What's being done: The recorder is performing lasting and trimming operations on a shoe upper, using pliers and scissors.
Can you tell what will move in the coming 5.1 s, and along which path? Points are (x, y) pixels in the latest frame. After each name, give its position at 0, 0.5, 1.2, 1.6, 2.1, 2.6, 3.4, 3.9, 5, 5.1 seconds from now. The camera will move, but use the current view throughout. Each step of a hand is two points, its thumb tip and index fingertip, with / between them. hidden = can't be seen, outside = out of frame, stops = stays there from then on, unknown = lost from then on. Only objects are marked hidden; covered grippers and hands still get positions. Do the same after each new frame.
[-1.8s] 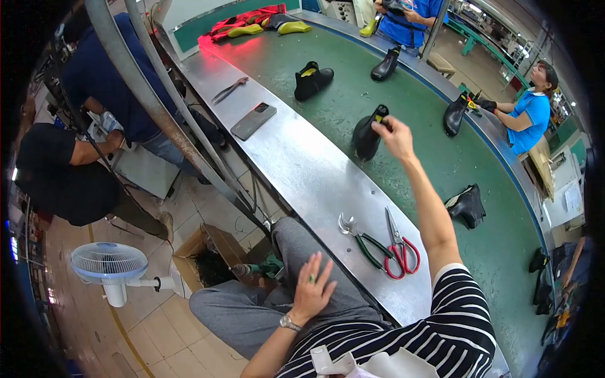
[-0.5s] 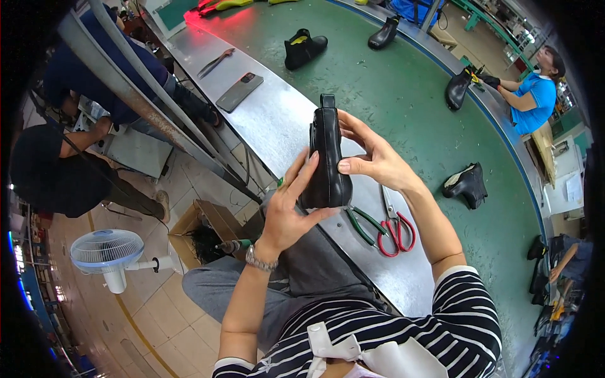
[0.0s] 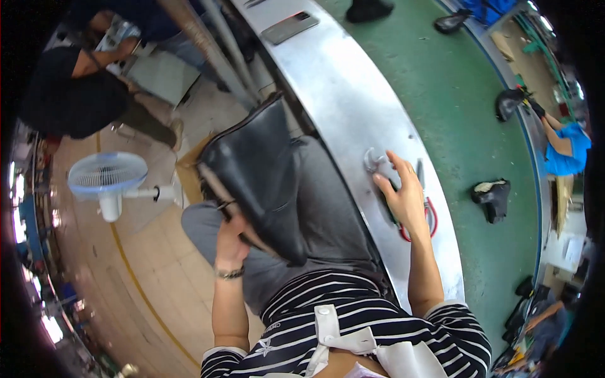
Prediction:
black ankle boot on a last: (257, 180) (232, 232) (252, 216) (250, 215) (249, 215) (251, 215) (250, 222) (248, 224) (251, 227) (250, 228)
green-handled lasting pliers: (381, 180) (382, 189) (246, 188) (251, 184) (252, 176) (210, 154) (223, 180) (376, 166) stops
red-handled scissors: (425, 210) (425, 210) (425, 210) (425, 210) (425, 210) (425, 210) (425, 210) (425, 210) (272, 255) (277, 258)
thin black tie string: hidden (220, 214) (245, 198) (244, 199) (242, 200) (243, 199) (238, 201) (224, 200) (230, 199) (230, 200)
left hand: (233, 217)/(240, 205) (224, 231)/(225, 214) (223, 175)/(227, 162) (223, 176)/(228, 163) (221, 172)/(225, 162) (224, 178)/(223, 163) (220, 182)/(220, 163) (208, 174)/(211, 159) (221, 204)/(221, 198) (220, 204)/(219, 198)
right hand: (378, 180)/(391, 152) (385, 186)/(383, 172) (248, 196)/(246, 173) (258, 202)/(248, 169) (276, 188)/(253, 161) (236, 176)/(195, 139) (258, 187)/(218, 154) (388, 187)/(402, 164) (284, 255)/(301, 273) (285, 262)/(302, 271)

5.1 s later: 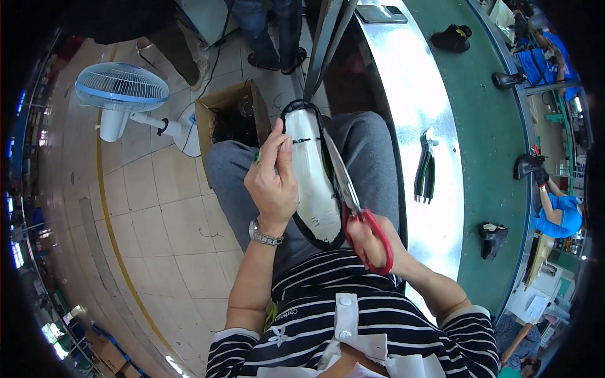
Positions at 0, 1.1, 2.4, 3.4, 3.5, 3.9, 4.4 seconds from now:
black ankle boot on a last: (314, 178) (324, 171) (351, 124) (343, 120) stops
green-handled lasting pliers: (425, 164) (422, 154) (389, 132) (396, 112) (408, 100) (400, 111) (390, 103)
red-handled scissors: (357, 214) (460, 209) stops
left hand: (288, 141)/(287, 135) (328, 160)/(325, 123) (353, 148)/(360, 95) (351, 140)/(358, 104) (353, 141)/(360, 105) (353, 140)/(358, 104) (357, 134)/(358, 106)
right hand: (351, 221)/(351, 238) (413, 156)/(430, 143) (389, 147)/(389, 116) (399, 121)/(399, 90) (400, 119)/(404, 89) (400, 116)/(401, 82) (392, 121)/(392, 82)

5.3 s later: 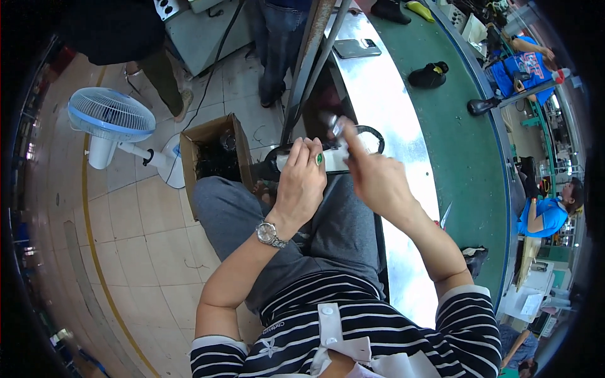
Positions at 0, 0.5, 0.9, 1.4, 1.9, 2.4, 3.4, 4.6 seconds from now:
black ankle boot on a last: (326, 156) (321, 152) (315, 151) (310, 157) (276, 208) (286, 213) stops
green-handled lasting pliers: (342, 137) (333, 139) (322, 152) (336, 129) (320, 197) (290, 216) (274, 212) (278, 211)
left hand: (315, 173)/(317, 140) (315, 171)/(313, 150) (298, 179)/(288, 143) (298, 180)/(297, 146) (265, 212)/(248, 201) (269, 225)/(265, 213) (278, 201)/(273, 183) (292, 224)/(279, 188)
right hand: (350, 166)/(343, 125) (340, 162)/(336, 119) (327, 163)/(323, 123) (339, 145)/(332, 108) (320, 214)/(312, 183) (317, 229)/(286, 203) (304, 215)/(257, 193) (307, 214)/(265, 193)

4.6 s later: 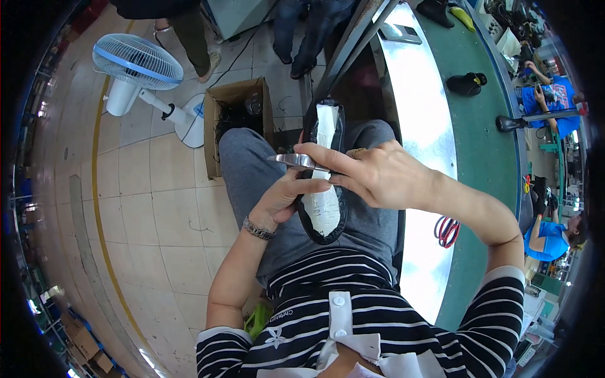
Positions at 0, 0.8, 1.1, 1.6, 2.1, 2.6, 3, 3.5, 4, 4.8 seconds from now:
black ankle boot on a last: (324, 172) (329, 168) (328, 167) (326, 170) (326, 170) (325, 171) (327, 175) (322, 167) (319, 162) (340, 159)
green-handled lasting pliers: (320, 165) (358, 196) (355, 204) (323, 175) (324, 195) (367, 198) (363, 218) (322, 263) (323, 225) (412, 204)
left hand: (328, 185)/(314, 149) (297, 181)/(316, 165) (319, 184)/(311, 157) (327, 197)/(316, 166) (325, 205)/(320, 175) (289, 197)/(321, 186) (308, 202)/(302, 174) (323, 228)/(312, 205) (328, 234)/(327, 217) (343, 219)/(319, 145)
right hand: (349, 175)/(311, 143) (371, 201)/(325, 199) (374, 205)/(331, 195) (355, 185)/(309, 154) (353, 200)/(309, 173) (373, 206)/(333, 212) (385, 214)/(330, 217) (337, 245)/(295, 247) (341, 222)/(300, 199) (418, 197)/(400, 199)

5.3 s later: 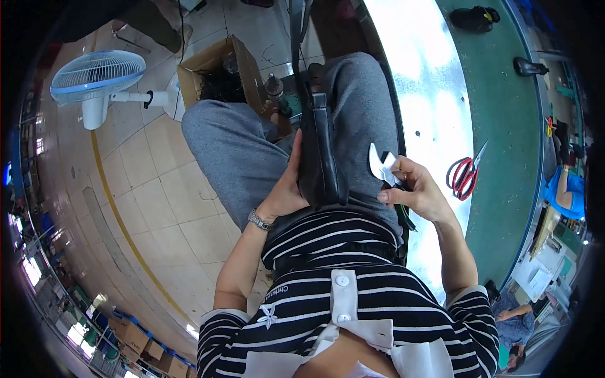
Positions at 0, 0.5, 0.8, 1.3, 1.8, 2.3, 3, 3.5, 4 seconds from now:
black ankle boot on a last: (321, 156) (309, 146) (344, 117) (504, 110) stops
black ankle boot on a last: (474, 20) (474, 20) (474, 20) (474, 20) (474, 20) (481, 25) (497, 92) (340, 125) (256, 133)
green-handled lasting pliers: (392, 184) (436, 143) (438, 154) (438, 154) (438, 154) (438, 154) (438, 154) (438, 154) (436, 149)
left hand: (325, 202)/(296, 132) (323, 206)/(305, 134) (349, 166)/(341, 109) (369, 161)/(353, 101) (371, 164)/(373, 125) (368, 163)/(374, 134) (396, 145)/(399, 46) (334, 184)/(317, 103) (258, 180)/(246, 146)
right hand: (382, 195)/(385, 176) (415, 171)/(427, 133) (393, 193)/(391, 143) (503, 126)/(499, 126) (455, 151)/(467, 145) (472, 30)/(487, 30) (541, 49)/(528, 54) (430, 87)/(435, 74) (434, 149)/(450, 132)

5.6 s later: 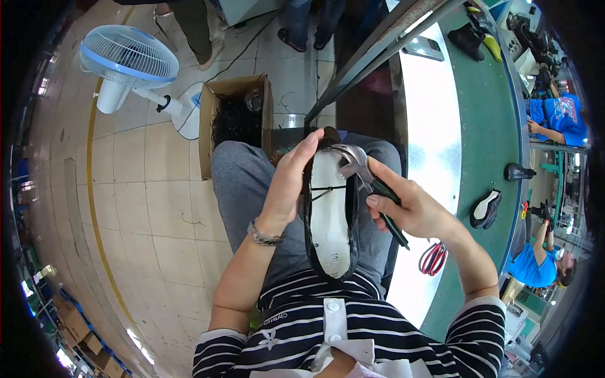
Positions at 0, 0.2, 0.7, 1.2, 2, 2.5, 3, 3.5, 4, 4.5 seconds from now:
black ankle boot on a last: (331, 208) (334, 208) (335, 205) (329, 212) (331, 219) (336, 225) (338, 223) (350, 220) (350, 220) (379, 162)
green-handled lasting pliers: (372, 189) (372, 178) (367, 150) (351, 170) (423, 214) (423, 214) (423, 214) (423, 214) (425, 211) (437, 221)
red-handled scissors: (435, 255) (435, 255) (435, 255) (435, 255) (431, 254) (377, 283) (388, 275) (434, 159) (443, 154) (443, 154)
thin black tie string: (328, 189) (333, 189) (331, 184) (323, 182) (311, 185) (330, 190) (331, 185) (284, 221) hidden hidden
left hand: (320, 146)/(329, 132) (324, 147)/(330, 135) (322, 152)/(324, 133) (322, 161)/(329, 131) (317, 157)/(332, 138) (328, 203)/(316, 170) (326, 190)/(325, 181) (260, 220)/(249, 206) (256, 157)/(231, 128) (397, 159)/(401, 127)
right hand: (371, 199)/(365, 155) (386, 197)/(369, 155) (369, 170)/(361, 117) (357, 188)/(353, 138) (423, 262)/(431, 258) (400, 299)/(354, 279) (366, 274)/(369, 277) (427, 158)/(433, 159) (418, 196)/(441, 189) (435, 211)/(434, 197)

